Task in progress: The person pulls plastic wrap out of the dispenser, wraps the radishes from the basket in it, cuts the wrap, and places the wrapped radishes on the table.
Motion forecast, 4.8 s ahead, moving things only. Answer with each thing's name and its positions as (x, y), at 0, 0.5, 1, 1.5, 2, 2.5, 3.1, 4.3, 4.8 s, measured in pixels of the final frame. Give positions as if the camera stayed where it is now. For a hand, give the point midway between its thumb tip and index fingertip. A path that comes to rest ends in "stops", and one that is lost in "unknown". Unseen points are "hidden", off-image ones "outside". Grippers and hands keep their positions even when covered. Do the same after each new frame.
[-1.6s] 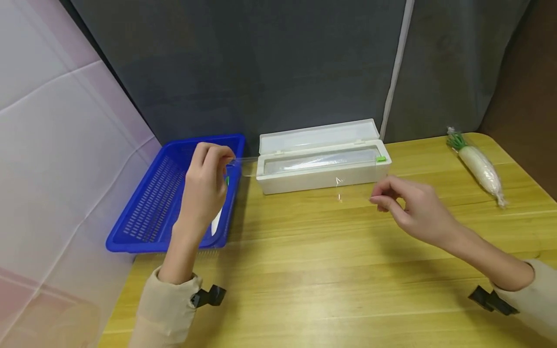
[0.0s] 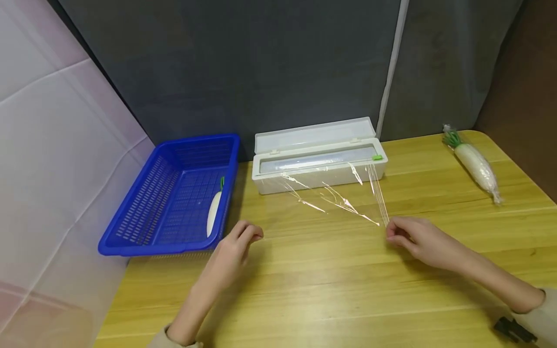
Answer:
clear plastic wrap sheet: (322, 205) (324, 208) (324, 210) (324, 211) (324, 212) (324, 212) stops
left hand: (247, 234) (255, 246) (254, 254) (259, 254) (261, 252) (261, 253) (263, 253) (257, 246) (253, 225)
right hand: (373, 238) (377, 242) (378, 245) (375, 246) (371, 244) (367, 234) (368, 236) (366, 230) (365, 230)

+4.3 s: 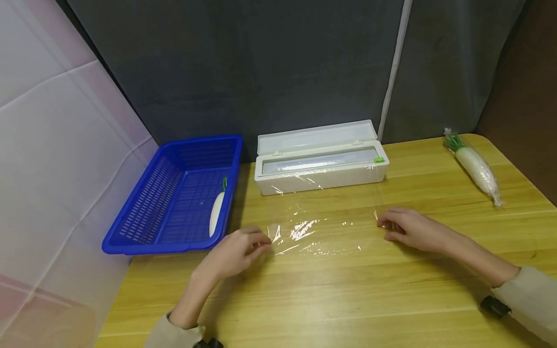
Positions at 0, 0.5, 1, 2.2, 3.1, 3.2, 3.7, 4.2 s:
left hand: (259, 246) (256, 225) (229, 199) (197, 181) (203, 187) (206, 190) (206, 204) (208, 213)

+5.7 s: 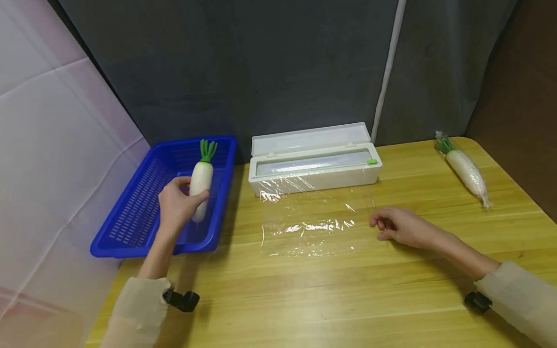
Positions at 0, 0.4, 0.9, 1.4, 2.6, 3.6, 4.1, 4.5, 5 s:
white radish with green top: (201, 184) (204, 175) (220, 170) (255, 176) (319, 202) (327, 213) (327, 215) (325, 215) (321, 215)
left hand: (190, 186) (193, 178) (208, 174) (241, 180) (302, 204) (309, 214) (310, 216) (306, 215) (292, 215)

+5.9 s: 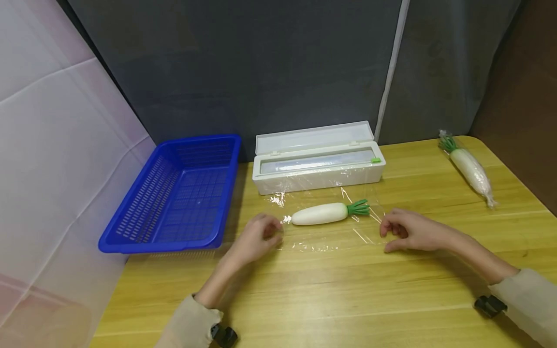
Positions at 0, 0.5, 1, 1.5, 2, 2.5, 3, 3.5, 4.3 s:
clear plastic wrap sheet: (324, 229) (324, 228) (323, 227) (324, 224) (323, 209) (323, 204) (322, 200) stops
left hand: (270, 234) (265, 249) (260, 250) (256, 241) (254, 226) (255, 215) (256, 210) (257, 204) (256, 202)
right hand: (370, 241) (372, 238) (372, 235) (372, 225) (374, 213) (372, 205) (368, 195) (365, 190) (362, 189)

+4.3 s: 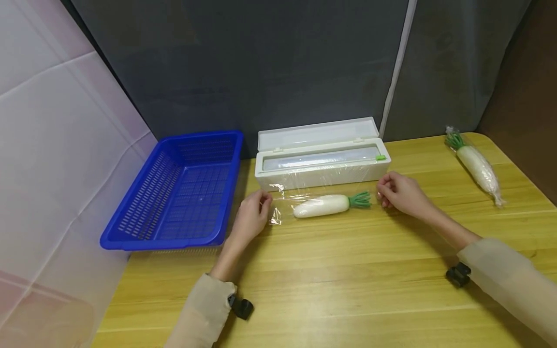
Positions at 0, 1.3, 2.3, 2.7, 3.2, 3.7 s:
left hand: (258, 200) (263, 206) (255, 191) (262, 185) (272, 179) (284, 172)
right hand: (366, 187) (360, 195) (375, 176) (378, 161) (368, 158) (359, 157)

